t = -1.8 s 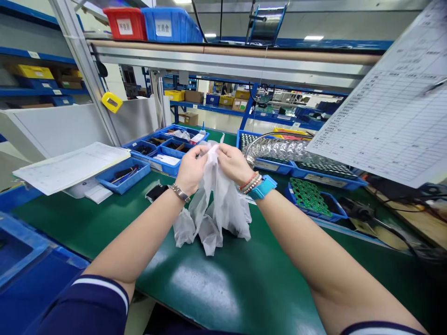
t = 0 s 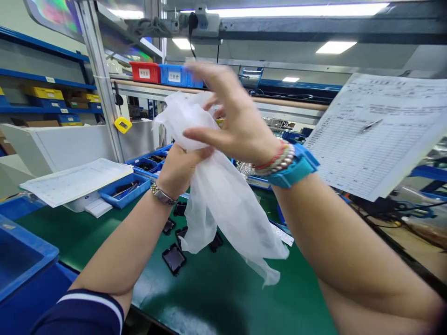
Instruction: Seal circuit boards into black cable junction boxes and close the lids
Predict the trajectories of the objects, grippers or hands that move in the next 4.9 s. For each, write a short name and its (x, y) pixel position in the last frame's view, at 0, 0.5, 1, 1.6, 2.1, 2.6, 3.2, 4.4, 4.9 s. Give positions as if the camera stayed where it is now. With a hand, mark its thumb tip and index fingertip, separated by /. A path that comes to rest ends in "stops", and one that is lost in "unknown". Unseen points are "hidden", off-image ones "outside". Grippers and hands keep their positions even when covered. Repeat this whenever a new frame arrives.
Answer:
white foam wrapping: (213, 181) (249, 234) (274, 274) (224, 257) (279, 331) (267, 307) outside outside outside
left hand: (212, 149)/(208, 135) (170, 158)/(151, 142) (257, 306)/(256, 292) (239, 224)/(250, 232) (273, 302)/(274, 288) (269, 302)/(263, 292) outside/(282, 317) outside unknown
right hand: (193, 129)/(192, 96) (247, 238)/(244, 240) (318, 268)/(307, 264) (282, 293)/(271, 281) outside outside outside outside unknown

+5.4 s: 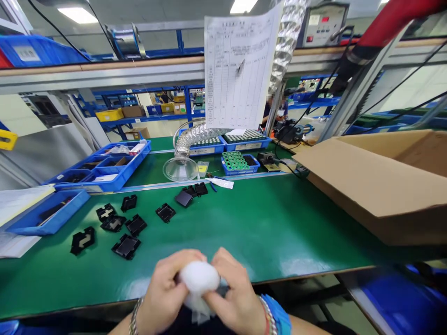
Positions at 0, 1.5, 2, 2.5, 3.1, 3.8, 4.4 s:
black junction box shell: (135, 225) (135, 225) (135, 225) (135, 225) (135, 225) (159, 232) (161, 252)
black junction box shell: (166, 213) (166, 213) (166, 213) (166, 213) (166, 213) (166, 213) (166, 228)
black junction box shell: (184, 198) (184, 198) (184, 198) (184, 198) (184, 198) (178, 203) (174, 205)

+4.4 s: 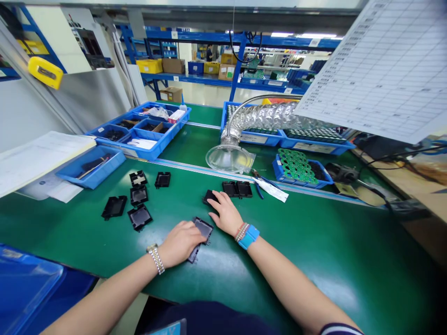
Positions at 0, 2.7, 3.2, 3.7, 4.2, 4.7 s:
black junction box shell: (193, 252) hidden hidden hidden (232, 293) (232, 293)
black junction box shell: (203, 229) hidden hidden (235, 273) stops
black junction box shell: (210, 197) hidden hidden (237, 250) stops
left hand: (202, 241)/(207, 243) outside unknown

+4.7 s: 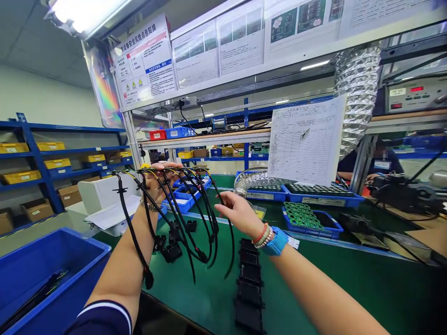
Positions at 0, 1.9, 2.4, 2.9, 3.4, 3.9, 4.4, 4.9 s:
round circuit board with cables: (201, 169) (216, 176) (204, 181) (245, 196) (261, 258) (262, 264) stops
round circuit board with cables: (186, 170) (203, 177) (191, 185) (245, 213) (261, 272) stops
round circuit board with cables: (168, 170) (190, 180) (178, 188) (245, 229) (259, 287) stops
round circuit board with cables: (145, 171) (175, 183) (164, 193) (245, 245) (258, 307) stops
round circuit board with cables: (120, 172) (160, 188) (146, 200) (245, 260) outside stops
left hand: (168, 175)/(162, 170) (174, 195)/(180, 180) unknown
right hand: (216, 205)/(218, 202) (199, 211)/(199, 216) (184, 220)/(185, 228) (290, 216)/(299, 225) (340, 299)/(346, 305) (330, 299)/(333, 300) (313, 280)/(314, 276) (259, 265)/(258, 259)

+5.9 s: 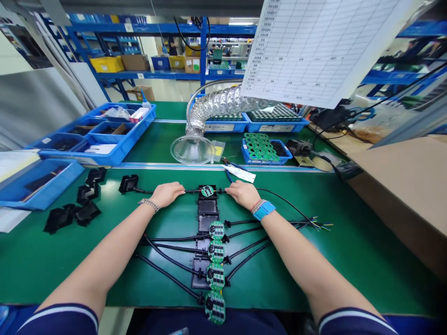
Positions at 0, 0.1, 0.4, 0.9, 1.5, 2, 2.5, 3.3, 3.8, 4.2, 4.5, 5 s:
round circuit board with cables: (217, 230) (217, 230) (217, 230) (216, 230) (219, 234) (223, 202) (218, 182) (207, 206) stops
round circuit board with cables: (216, 251) (216, 251) (216, 251) (216, 251) (216, 251) (216, 251) (216, 251) (216, 251) (216, 251) (218, 257) (219, 259) (209, 224)
left hand: (184, 191)/(183, 193) (184, 192)/(182, 194) (183, 193)/(182, 194) (190, 230)/(190, 227) (188, 234)/(189, 233) (185, 207)/(182, 215) (175, 189)/(180, 194) (179, 206)/(178, 207) (180, 210)/(183, 203) (193, 261)/(193, 257) (190, 257)/(192, 254) (178, 225)/(177, 226)
right hand: (227, 192)/(225, 192) (232, 193)/(227, 191) (275, 192)/(268, 190) (219, 234)/(217, 221) (220, 244)/(215, 222) (249, 205)/(243, 202) (243, 195)/(236, 193) (232, 206)/(230, 205) (268, 211)/(262, 203) (211, 270)/(216, 253) (219, 275)/(218, 251) (243, 223)/(240, 224)

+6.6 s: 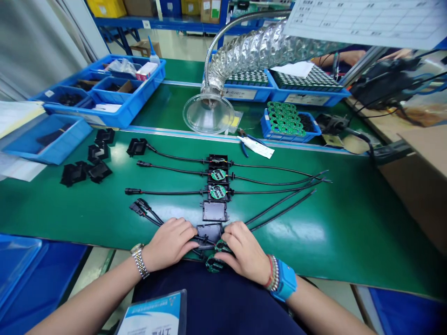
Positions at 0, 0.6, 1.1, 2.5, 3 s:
round circuit board with cables: (222, 246) (219, 217) (215, 210) stops
round circuit board with cables: (214, 263) (214, 263) (214, 263) (208, 230) (207, 232)
left hand: (198, 245)/(195, 237) (180, 216)/(184, 212) (181, 206)/(184, 203) (168, 221)/(171, 220) (187, 166)/(190, 162)
right hand: (217, 254)/(220, 242) (249, 224)/(249, 217) (245, 211)/(242, 211) (292, 224)/(281, 218) (260, 171)/(256, 168)

